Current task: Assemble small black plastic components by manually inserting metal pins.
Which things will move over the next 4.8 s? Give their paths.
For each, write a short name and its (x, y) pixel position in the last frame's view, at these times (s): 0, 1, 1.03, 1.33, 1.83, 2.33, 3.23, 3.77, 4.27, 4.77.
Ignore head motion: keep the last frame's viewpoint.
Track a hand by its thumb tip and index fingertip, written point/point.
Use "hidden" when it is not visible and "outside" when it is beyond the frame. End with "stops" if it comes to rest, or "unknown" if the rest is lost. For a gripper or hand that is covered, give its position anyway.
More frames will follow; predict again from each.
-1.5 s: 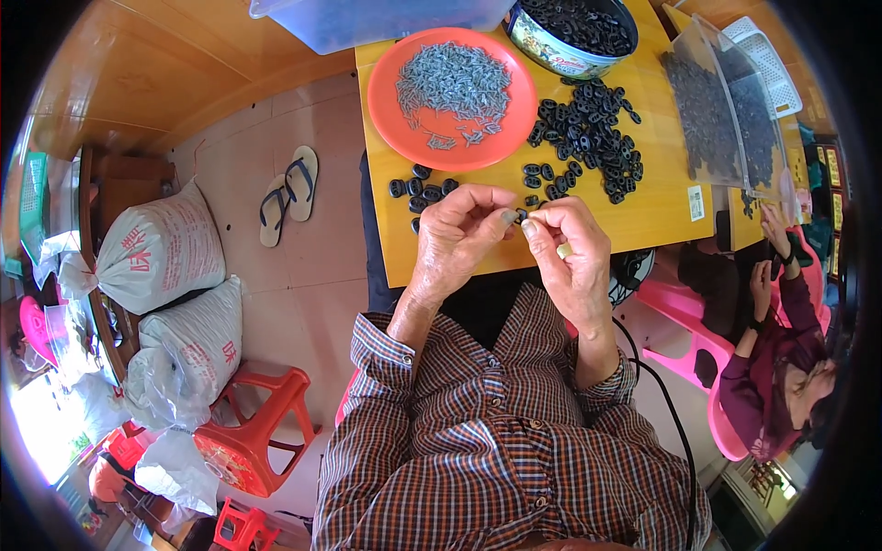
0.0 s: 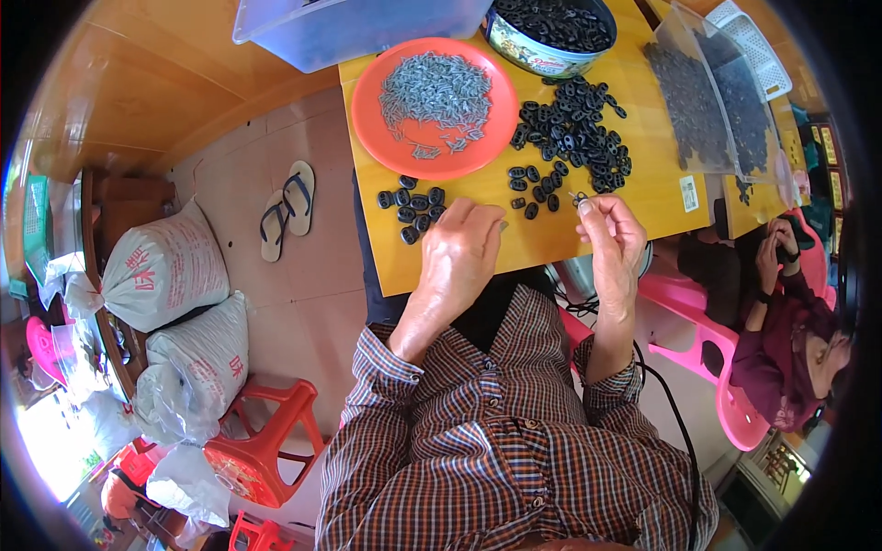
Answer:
small black plastic insert: (579, 200) (570, 205) (570, 205) (560, 212) (555, 217) (553, 220) (543, 216) stops
small metal spring pin: (572, 194) (562, 201) (562, 201) (552, 209) (546, 213) (542, 216) (536, 212) (533, 216) stops
left hand: (496, 224)/(497, 214) (523, 228)/(526, 211) (524, 228)/(527, 210) (517, 216)/(524, 200) (512, 213)/(521, 200) (519, 224)/(520, 194) (523, 230)/(527, 216) (515, 221)/(518, 200) (518, 227)/(517, 195) (517, 230)/(520, 197)
right hand: (585, 206)/(581, 210) (574, 213)/(574, 219) (574, 213)/(574, 220) (569, 217)/(566, 226) (562, 220)/(562, 228) (561, 223)/(558, 231) (550, 226)/(547, 220) (550, 228)/(546, 220) stops

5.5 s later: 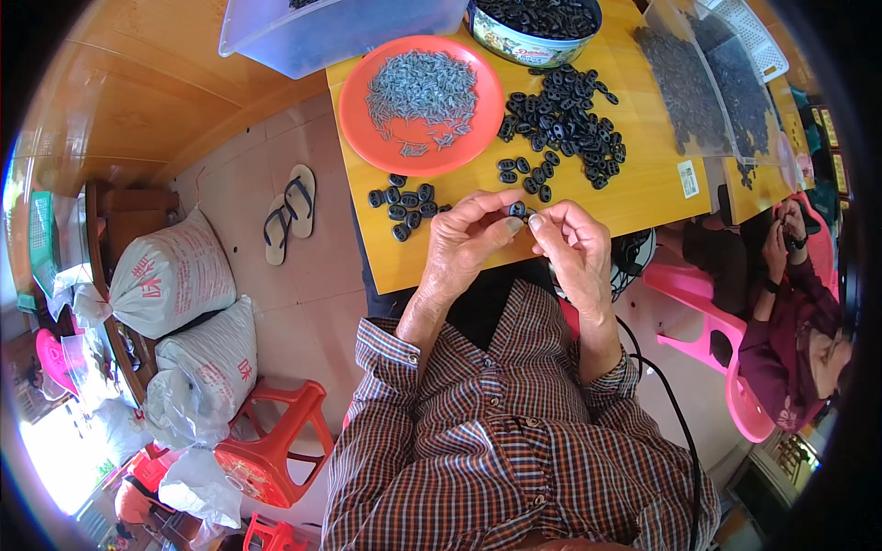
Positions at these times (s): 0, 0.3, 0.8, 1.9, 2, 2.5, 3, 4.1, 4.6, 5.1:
black oval plastic shell: (517, 209) (517, 213) (519, 215) (510, 220) (509, 221) (505, 229) (511, 234) (510, 231) (475, 216) hidden
left hand: (513, 227)/(516, 194) (514, 230)/(517, 196) (515, 231)/(520, 199) (506, 235)/(512, 206) (504, 236)/(510, 207) (497, 245)/(505, 216) (503, 248)/(512, 222) (504, 246)/(511, 215) (474, 226)/(468, 209) (432, 217)/(419, 196)
right hand: (537, 219)/(535, 225) (536, 220)/(536, 227) (534, 223)/(535, 229) (523, 227)/(525, 232) (523, 229)/(523, 232) (523, 235)/(522, 235) (524, 235)/(527, 241) (527, 229)/(523, 236) (520, 229)/(521, 234) (535, 220)/(537, 213)

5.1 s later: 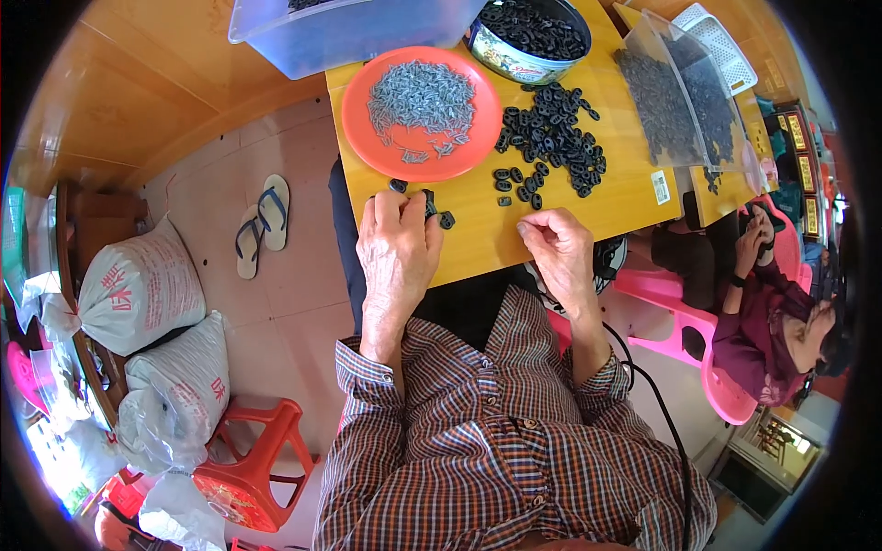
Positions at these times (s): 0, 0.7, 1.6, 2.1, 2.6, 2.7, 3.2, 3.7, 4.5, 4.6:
small black plastic insert: (504, 201) (512, 214) (505, 240) (504, 233) (515, 230) stops
left hand: (431, 222)/(420, 202) (473, 228)/(473, 220) (495, 241)/(494, 240) (498, 236)/(495, 237) (505, 234)/(507, 236) (505, 235)/(506, 235) (460, 189)/(439, 151) (456, 187)/(438, 161) (441, 179)/(445, 169) (440, 178)/(444, 167)
right hand: (526, 227)/(528, 220) (523, 207)/(518, 222) (517, 241)/(512, 248) (510, 243)/(511, 246) (522, 233)/(517, 237) stops

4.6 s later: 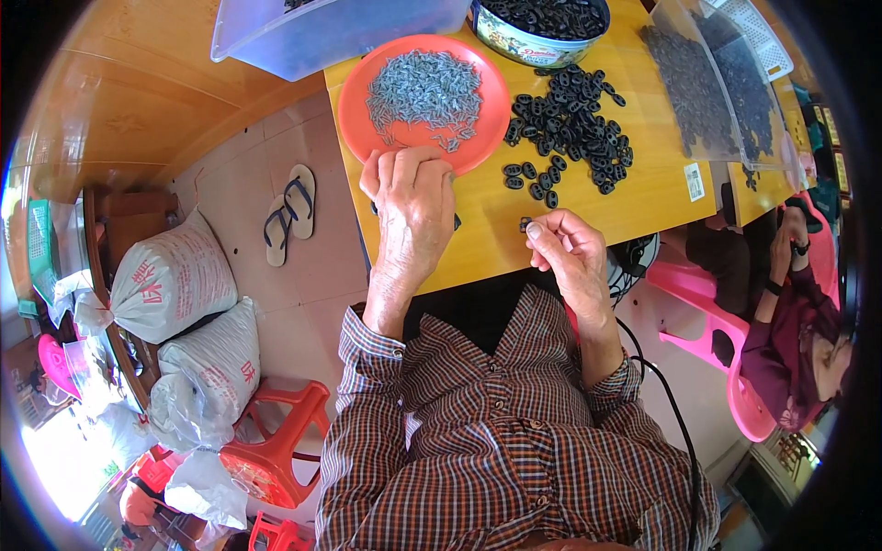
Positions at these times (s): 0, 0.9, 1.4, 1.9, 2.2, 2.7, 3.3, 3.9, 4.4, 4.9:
small black plastic insert: (525, 225) (526, 227) (525, 230) (522, 233) (528, 226) (530, 221) (537, 225) (597, 209) (588, 211) (574, 209)
small metal spring pin: hidden (511, 223) (516, 227) (516, 230) (520, 226) (525, 221) (531, 225) (589, 205) (579, 207) (565, 205)
black oval plastic shell: (551, 198) (551, 198) (551, 198) (551, 198) (551, 198) (551, 198) (551, 198) (557, 206) (561, 212) (563, 223)
left hand: (443, 176)/(447, 165) (501, 226)/(500, 205) (504, 230)/(505, 210) (507, 231)/(506, 216) (509, 228)/(510, 213) (513, 225)/(517, 220) (519, 231)/(525, 225) (552, 216)/(551, 200) (553, 215)/(550, 212) (549, 228)/(552, 236)
right hand: (534, 227)/(531, 234) (535, 231)/(531, 236) (532, 233)/(529, 238) (531, 239)/(535, 242) (534, 236)/(534, 240) (540, 230)/(538, 235) (546, 233)/(545, 239) (604, 216)/(598, 222) (595, 218)/(588, 223) (583, 217)/(576, 217)

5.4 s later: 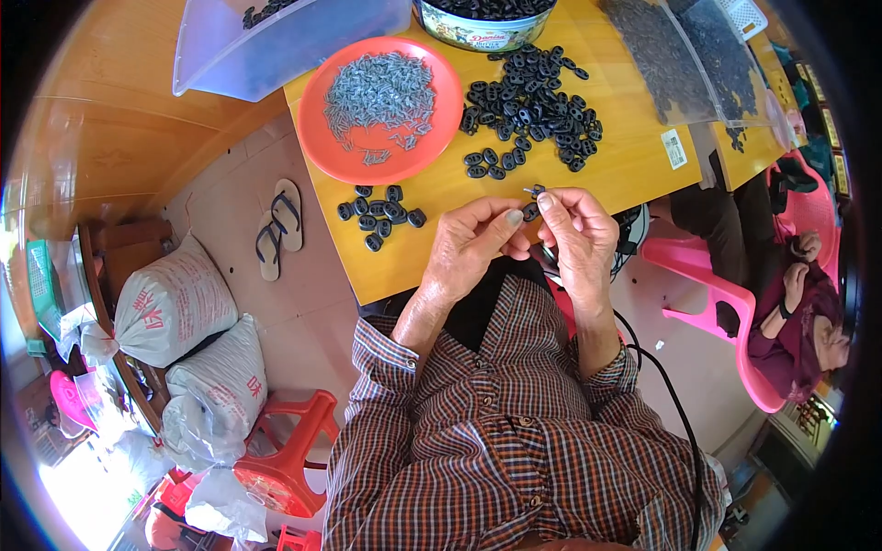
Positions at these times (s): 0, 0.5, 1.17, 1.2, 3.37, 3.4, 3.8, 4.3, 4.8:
black oval plastic shell: (531, 212) (519, 214) (508, 204) (508, 204) (503, 214) (503, 214) (501, 220) (502, 227) (501, 230)
left hand: (512, 216)/(521, 208) (509, 216)/(518, 198) (500, 215)/(505, 187) (500, 215)/(505, 186) (497, 226)/(503, 200) (496, 227)/(502, 201) (494, 231)/(502, 206) (494, 236)/(504, 214) (496, 240)/(503, 217)
right hand: (545, 200)/(542, 201) (542, 205)/(539, 202) (536, 210)/(536, 217) (536, 211)/(536, 217) (522, 217)/(522, 225) (522, 218)/(522, 226) (517, 223)/(518, 227) (515, 227)/(520, 233) (512, 229)/(518, 236)

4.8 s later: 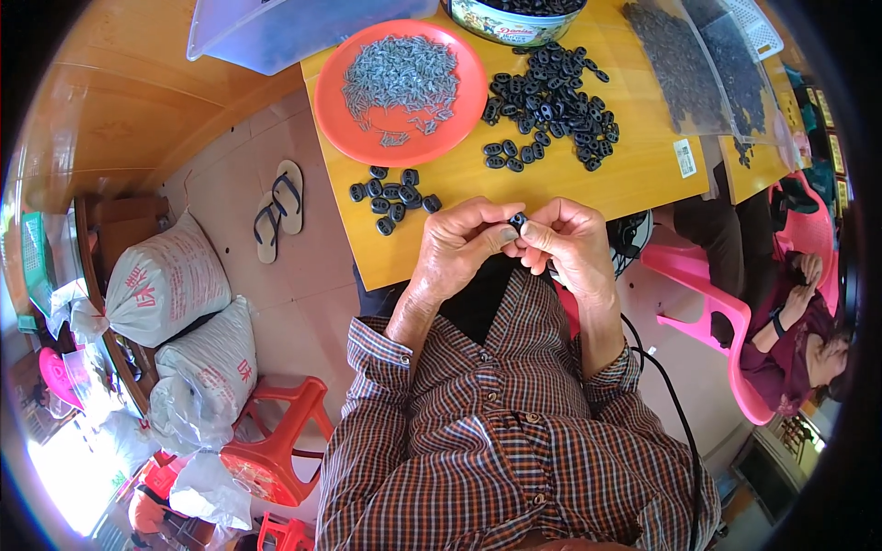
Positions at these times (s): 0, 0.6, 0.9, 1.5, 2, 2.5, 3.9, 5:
black oval plastic shell: (518, 222) (514, 217) (515, 218) (504, 219) (496, 223) (496, 220) hidden hidden
left hand: (510, 232)/(518, 209) (509, 235)/(513, 200) (509, 236)/(513, 201) (502, 237)/(505, 202) (493, 239)/(497, 208) (492, 237)/(497, 207) (413, 201)/(397, 178) (431, 204)/(418, 189)
right hand: (526, 223)/(531, 230) (534, 218)/(525, 223) (530, 222)/(525, 228) (521, 224)/(519, 237) (510, 224)/(509, 234) (513, 220)/(513, 234) (554, 177)/(557, 171) (549, 138)/(557, 139)

